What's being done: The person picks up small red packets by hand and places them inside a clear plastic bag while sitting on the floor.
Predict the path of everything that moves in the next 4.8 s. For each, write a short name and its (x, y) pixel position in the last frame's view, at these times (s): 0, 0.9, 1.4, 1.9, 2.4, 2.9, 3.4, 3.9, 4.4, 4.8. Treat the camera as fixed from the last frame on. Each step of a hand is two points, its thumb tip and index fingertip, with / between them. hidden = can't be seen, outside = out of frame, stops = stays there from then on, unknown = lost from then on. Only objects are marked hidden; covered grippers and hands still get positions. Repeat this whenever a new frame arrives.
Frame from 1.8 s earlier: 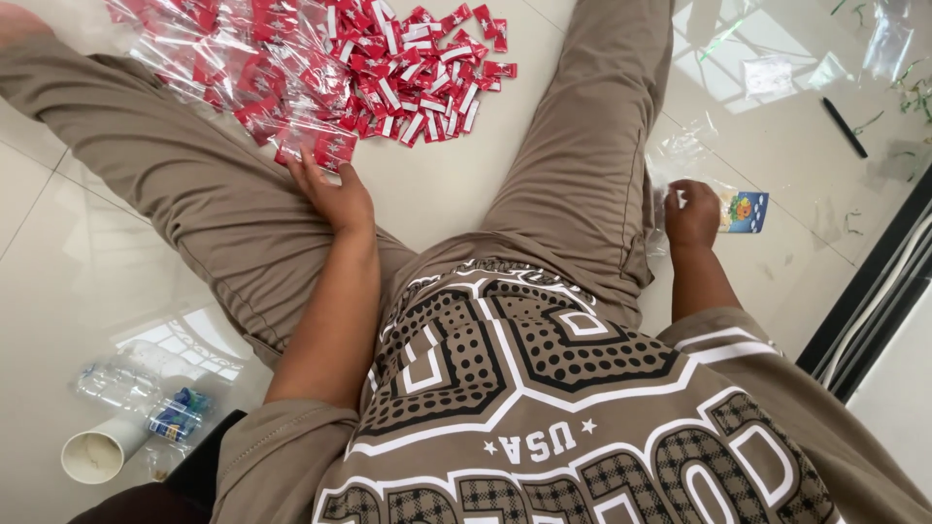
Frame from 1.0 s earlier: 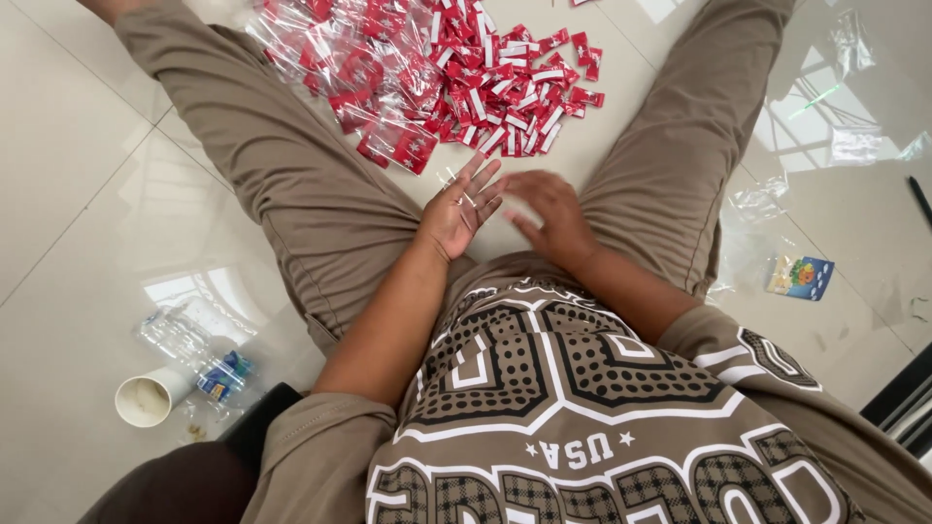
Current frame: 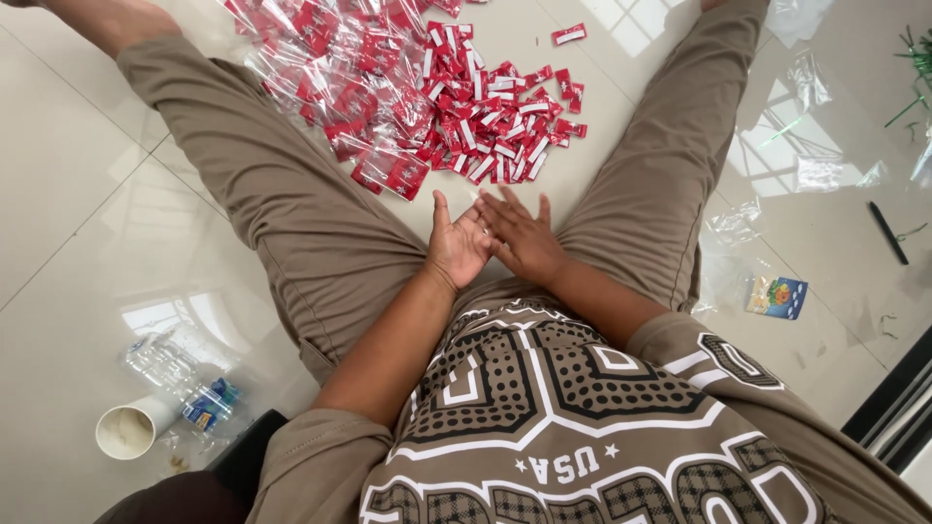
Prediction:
small clear plastic bag: (484, 221) (484, 227) (490, 202) (496, 199) (494, 195) (498, 198) (496, 203) (492, 195) (502, 179) (507, 182)
left hand: (431, 193)/(483, 201) (427, 191)/(485, 196) (429, 178)/(496, 174) (438, 181)/(500, 172) (438, 180)/(503, 165) (488, 194)/(486, 177) (473, 189)/(501, 178) (458, 186)/(500, 182) (463, 185)/(500, 162) (464, 181)/(502, 161)
right hand: (480, 244)/(479, 202) (481, 253)/(477, 205) (483, 289)/(476, 215) (497, 260)/(494, 193) (496, 282)/(487, 205) (493, 253)/(491, 194) (499, 252)/(492, 196) (492, 285)/(481, 208) (505, 251)/(509, 177) (509, 243)/(510, 174)

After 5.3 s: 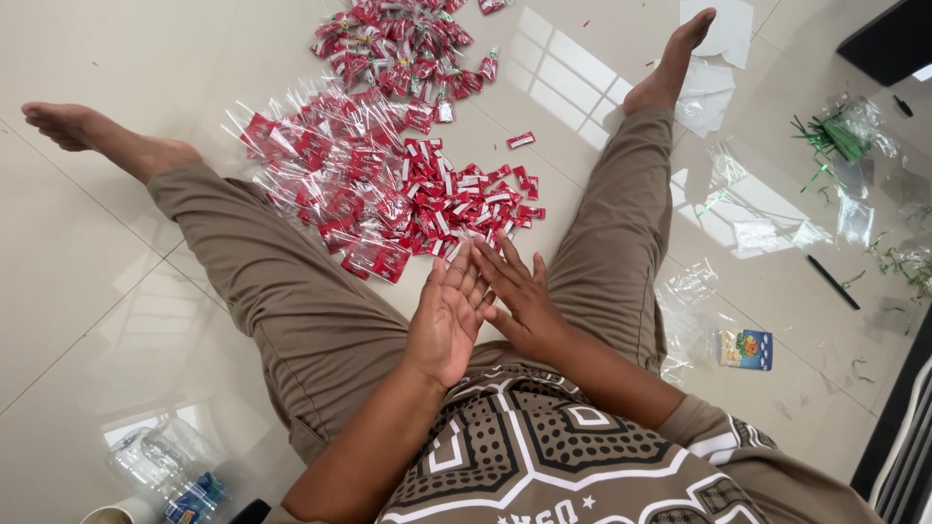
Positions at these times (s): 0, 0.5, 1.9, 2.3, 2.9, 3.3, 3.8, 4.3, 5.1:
small clear plastic bag: (469, 253) (476, 262) (463, 264) (455, 264) (477, 258) (498, 288) (478, 265) (460, 268) (462, 272)
left hand: (434, 258)/(465, 237) (480, 282)/(472, 246) (436, 263)/(481, 242) (425, 259)/(470, 235) (491, 285)/(464, 241) (495, 297)/(476, 244) (468, 273)/(457, 242) (467, 270)/(459, 240) (436, 267)/(463, 252)
right hand: (482, 315)/(475, 251) (485, 292)/(497, 247) (472, 329)/(471, 253) (470, 339)/(463, 257) (498, 270)/(482, 244) (503, 282)/(502, 232) (504, 263)/(504, 249) (486, 282)/(482, 264) (462, 318)/(446, 276)

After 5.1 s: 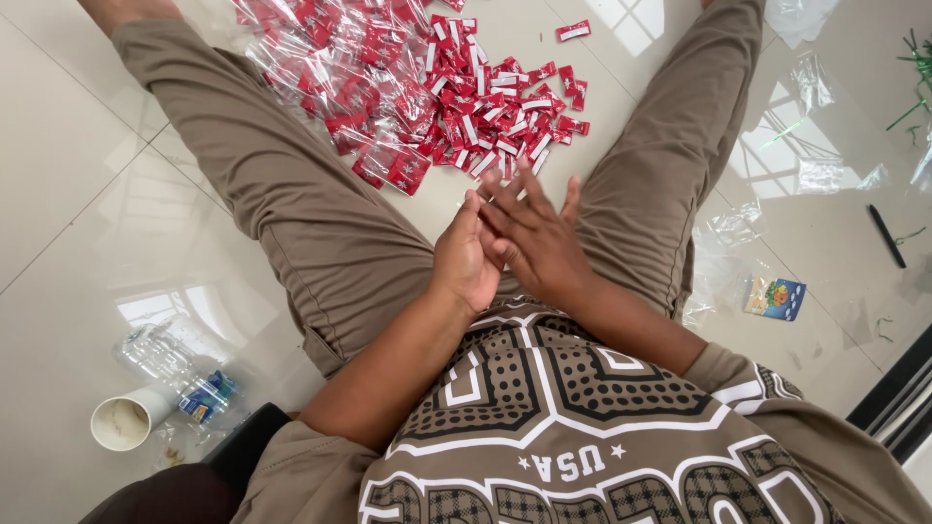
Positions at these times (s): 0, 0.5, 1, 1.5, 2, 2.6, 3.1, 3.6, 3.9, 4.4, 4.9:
small clear plastic bag: (495, 196) (507, 193) (493, 190) (490, 191) (509, 209) (497, 199) (511, 199) (517, 198) (521, 203) (507, 194) (512, 191)
left hand: (467, 189)/(497, 174) (482, 197)/(505, 172) (471, 199)/(502, 194) (452, 182)/(501, 162) (459, 179)/(515, 166) (483, 181)/(511, 166) (497, 200)/(505, 163) (521, 206)/(508, 170) (526, 206)/(524, 194) (527, 203)/(519, 194) (521, 195)/(514, 185)
right hand: (492, 246)/(477, 200) (509, 217)/(500, 196) (499, 272)/(493, 193) (495, 282)/(483, 194) (512, 253)/(507, 170) (505, 245)/(505, 165) (524, 195)/(530, 171) (537, 192)/(537, 183) (537, 189)/(543, 190) (539, 188)/(541, 194) (532, 195)/(536, 187)

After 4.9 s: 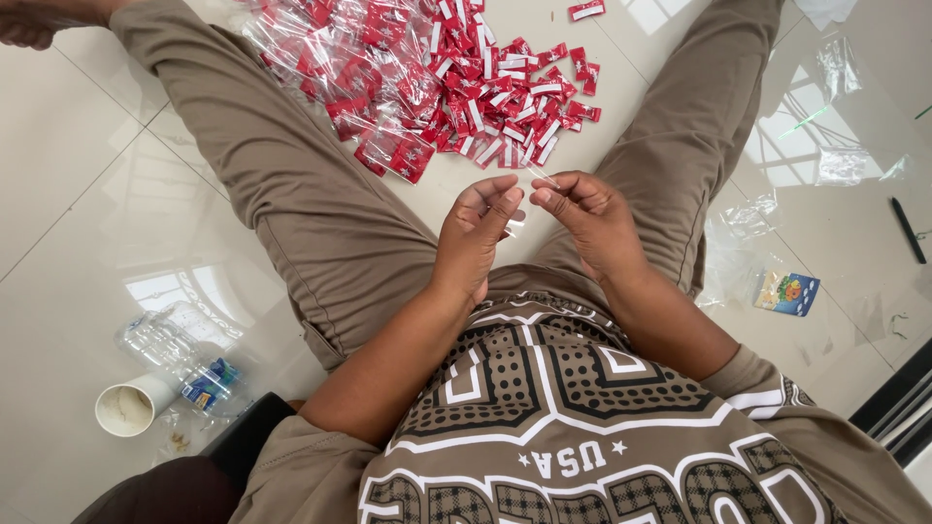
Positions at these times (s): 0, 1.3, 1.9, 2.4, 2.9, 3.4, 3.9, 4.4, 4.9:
small clear plastic bag: (513, 189) (488, 197) (482, 198) (475, 189) (468, 179) (471, 179) (504, 204) (505, 204) (493, 199)
small red packet: hidden (566, 131) (572, 163) (584, 191) (568, 200) (563, 200) (553, 193) (551, 207) (557, 199)
left hand: (521, 193)/(515, 183) (473, 178)/(476, 185) (473, 176)/(479, 180) (486, 172)/(483, 181) (481, 171)/(478, 181) (489, 176)/(482, 190) (509, 191)/(510, 190) (509, 190)/(509, 174) (511, 194)/(507, 200)
right hand: (533, 192)/(537, 184) (556, 156)/(548, 134) (579, 156)/(577, 144) (593, 195)/(595, 181) (576, 208)/(589, 189) (566, 205)/(574, 182) (548, 203)/(549, 187) (553, 197)/(553, 198) (568, 191)/(557, 187)

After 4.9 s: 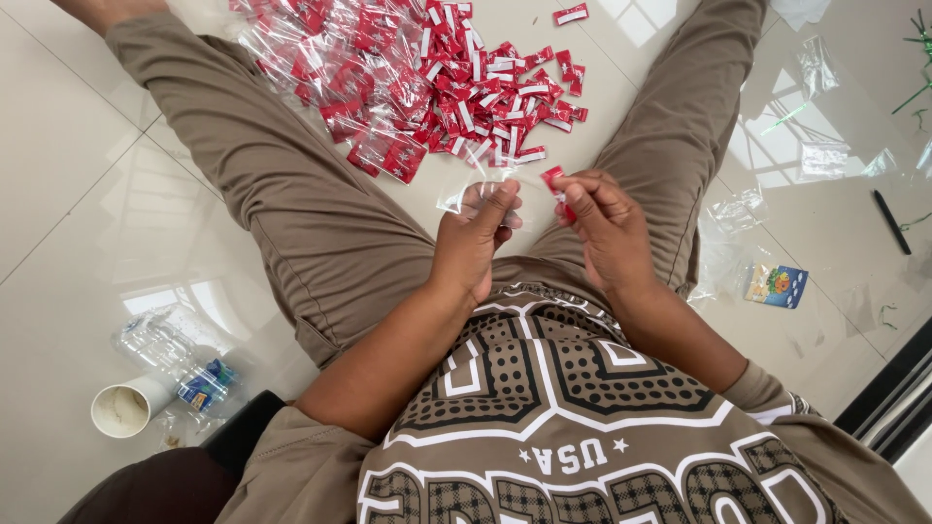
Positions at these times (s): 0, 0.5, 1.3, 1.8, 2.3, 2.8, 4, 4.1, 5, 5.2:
small clear plastic bag: (495, 192) (488, 189) (492, 193) (487, 192) (516, 199) (519, 201) (519, 202) (519, 202) (514, 202) (511, 205)
small red packet: (559, 192) (553, 195) (561, 191) (560, 194) (538, 201) (535, 197) (530, 186) stops
left hand: (513, 186)/(509, 193) (500, 174)/(496, 185) (508, 178)/(505, 190) (504, 178)/(498, 190) (526, 191)/(523, 190) (518, 190)/(514, 184) (525, 198)/(514, 186) (528, 201)/(518, 191) (508, 184)/(525, 187) (505, 180)/(519, 179)
right hand: (570, 183)/(559, 180) (553, 209)/(570, 191) (562, 200)/(576, 188) (559, 200)/(574, 192) (549, 200)/(546, 185) (554, 200)/(560, 189) (573, 205)/(553, 200) (571, 208)/(551, 203) (572, 212)/(537, 202) (570, 211)/(536, 200)

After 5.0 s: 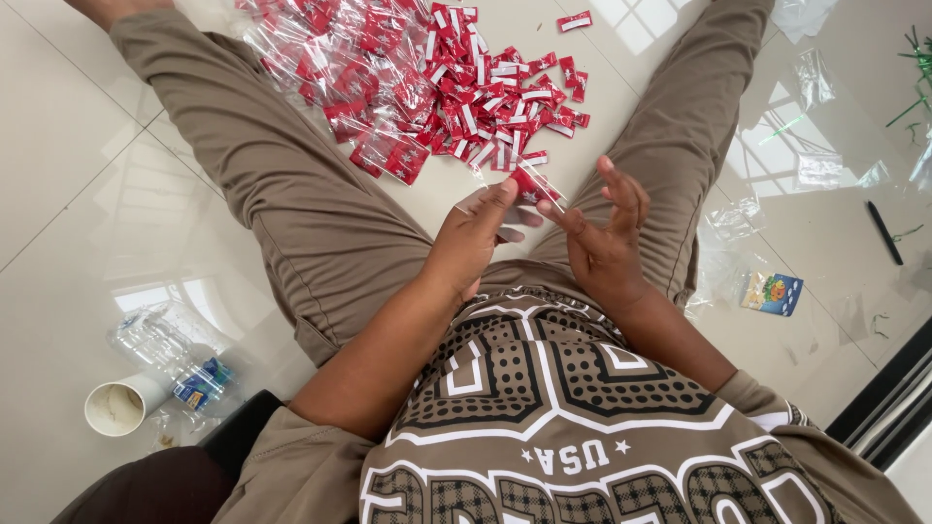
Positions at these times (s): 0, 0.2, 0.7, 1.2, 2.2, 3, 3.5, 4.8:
small clear plastic bag: (517, 201) (514, 204) (516, 203) (524, 206) (525, 211) (495, 195) (464, 166) (500, 167)
small red packet: (534, 186) (530, 185) (526, 184) (525, 182) (528, 185) (489, 175) (449, 146) (484, 148)
small red packet: (533, 159) (533, 159) (533, 159) (533, 159) (533, 159) (533, 159) (546, 158) (557, 184)
left hand: (511, 183)/(528, 186) (509, 178)/(523, 178) (504, 168)/(523, 182) (504, 183)/(522, 189) (513, 186)/(525, 205) (471, 180)/(478, 194) (431, 145)/(446, 160) (464, 155)/(478, 172)
right hand: (575, 212)/(540, 201) (573, 210)/(539, 199) (558, 223)/(530, 203) (552, 225)/(529, 198) (545, 225)/(521, 201) (525, 221)/(496, 192) (547, 175)/(547, 149) (569, 185)/(569, 177)

